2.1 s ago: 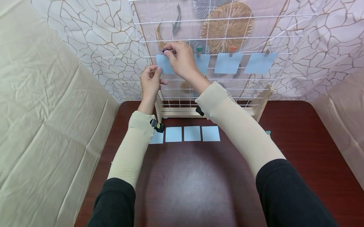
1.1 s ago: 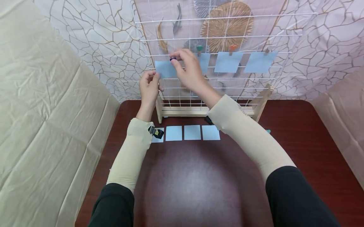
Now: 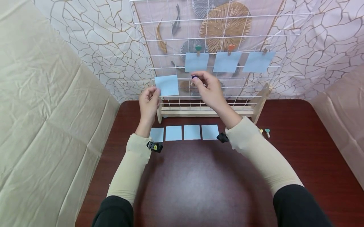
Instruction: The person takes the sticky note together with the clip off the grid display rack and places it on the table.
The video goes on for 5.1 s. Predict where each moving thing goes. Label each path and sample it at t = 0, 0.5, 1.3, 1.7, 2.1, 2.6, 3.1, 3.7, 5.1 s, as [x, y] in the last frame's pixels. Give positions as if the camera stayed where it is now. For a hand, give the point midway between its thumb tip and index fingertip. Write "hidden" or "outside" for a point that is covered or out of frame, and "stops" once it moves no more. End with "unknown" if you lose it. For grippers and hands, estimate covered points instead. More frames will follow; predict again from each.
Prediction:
light blue sticky note: [167, 86] [168, 92] [157, 109] [155, 117] [152, 123] [153, 131] [154, 140] [155, 149] [155, 153]
blue heart wooden clip: [193, 78] [206, 84] [226, 99] [236, 105] [245, 115] [247, 127] [247, 134] [247, 141] [248, 144]
left hand: [163, 90] [164, 96] [154, 113] [151, 121] [148, 127] [149, 135] [150, 143] [151, 151] [151, 153]
right hand: [195, 77] [208, 82] [230, 95] [239, 101] [247, 112] [249, 124] [250, 132] [248, 138] [255, 137]

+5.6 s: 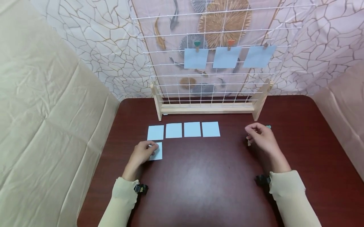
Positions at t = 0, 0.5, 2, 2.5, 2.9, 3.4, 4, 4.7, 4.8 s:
left hand: [162, 146] [173, 126] [185, 87] [186, 78] [184, 69] [186, 63] [190, 62] stops
right hand: [249, 128] [231, 114] [216, 71] [211, 59] [209, 49] [204, 44] [200, 42] stops

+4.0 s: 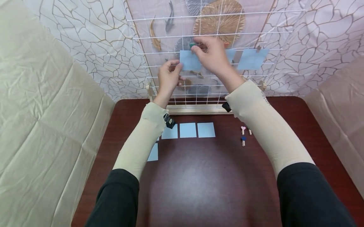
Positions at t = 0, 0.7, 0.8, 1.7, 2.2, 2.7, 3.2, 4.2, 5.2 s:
light blue sticky note: [191, 61] [191, 61] [191, 61] [183, 66] [178, 70] [178, 78] [175, 84] [173, 95] [169, 104]
teal heart wooden clip: [192, 47] [193, 47] [193, 47] [203, 48] [212, 50] [219, 59] [223, 71] [236, 89] [244, 99]
left hand: [186, 64] [186, 65] [186, 65] [177, 71] [173, 74] [173, 82] [171, 88] [169, 99] [165, 107]
right hand: [196, 44] [195, 45] [196, 46] [206, 46] [215, 49] [221, 55] [227, 67] [239, 85] [247, 97]

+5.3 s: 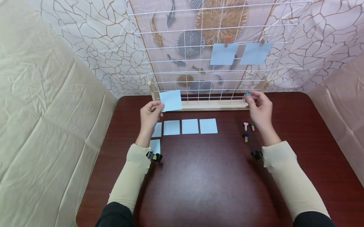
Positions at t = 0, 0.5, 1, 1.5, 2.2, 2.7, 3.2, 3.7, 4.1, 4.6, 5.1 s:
light blue sticky note: [171, 101] [171, 107] [171, 111] [171, 117] [170, 124] [170, 128] [169, 133] [170, 137] [171, 139] [173, 143] [173, 147]
teal heart wooden clip: [247, 96] [249, 101] [250, 105] [251, 111] [252, 120] [254, 124] [255, 129] [254, 131] [253, 134] stops
left hand: [167, 104] [168, 110] [167, 114] [168, 119] [167, 126] [166, 130] [166, 134] [167, 137] [168, 138] [170, 142] [171, 146]
right hand: [250, 94] [252, 98] [254, 102] [255, 108] [255, 118] [257, 122] [258, 126] [256, 129] [255, 131] stops

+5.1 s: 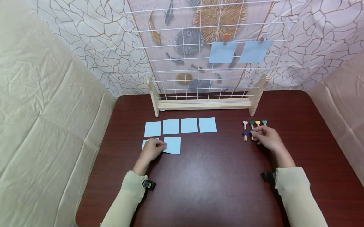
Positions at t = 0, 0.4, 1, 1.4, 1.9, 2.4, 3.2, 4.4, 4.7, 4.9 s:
left hand: [170, 145] [171, 145] [167, 146] [173, 143] [180, 134] [190, 121] [191, 104] [201, 79] [204, 76] [206, 73]
right hand: [254, 131] [256, 131] [256, 132] [255, 128] [249, 123] [244, 112] [240, 91] [237, 54] [237, 46] [236, 41]

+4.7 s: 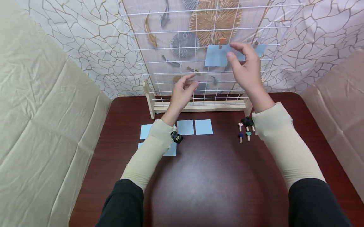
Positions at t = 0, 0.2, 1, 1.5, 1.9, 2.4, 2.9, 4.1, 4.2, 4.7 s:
light blue sticky note: [217, 55] [217, 55] [217, 55] [216, 57] [217, 57] [216, 60] [208, 67] [198, 92] [197, 94] [196, 100]
orange heart wooden clip: [222, 42] [222, 42] [222, 41] [222, 41] [222, 41] [226, 42] [230, 48] [246, 83] [247, 87] [250, 101]
left hand: [200, 78] [202, 76] [207, 63] [211, 61] [211, 61] [209, 64] [201, 72] [192, 95] [190, 97] [191, 103]
right hand: [232, 49] [231, 45] [224, 39] [223, 40] [224, 40] [227, 40] [232, 47] [247, 81] [248, 85] [253, 97]

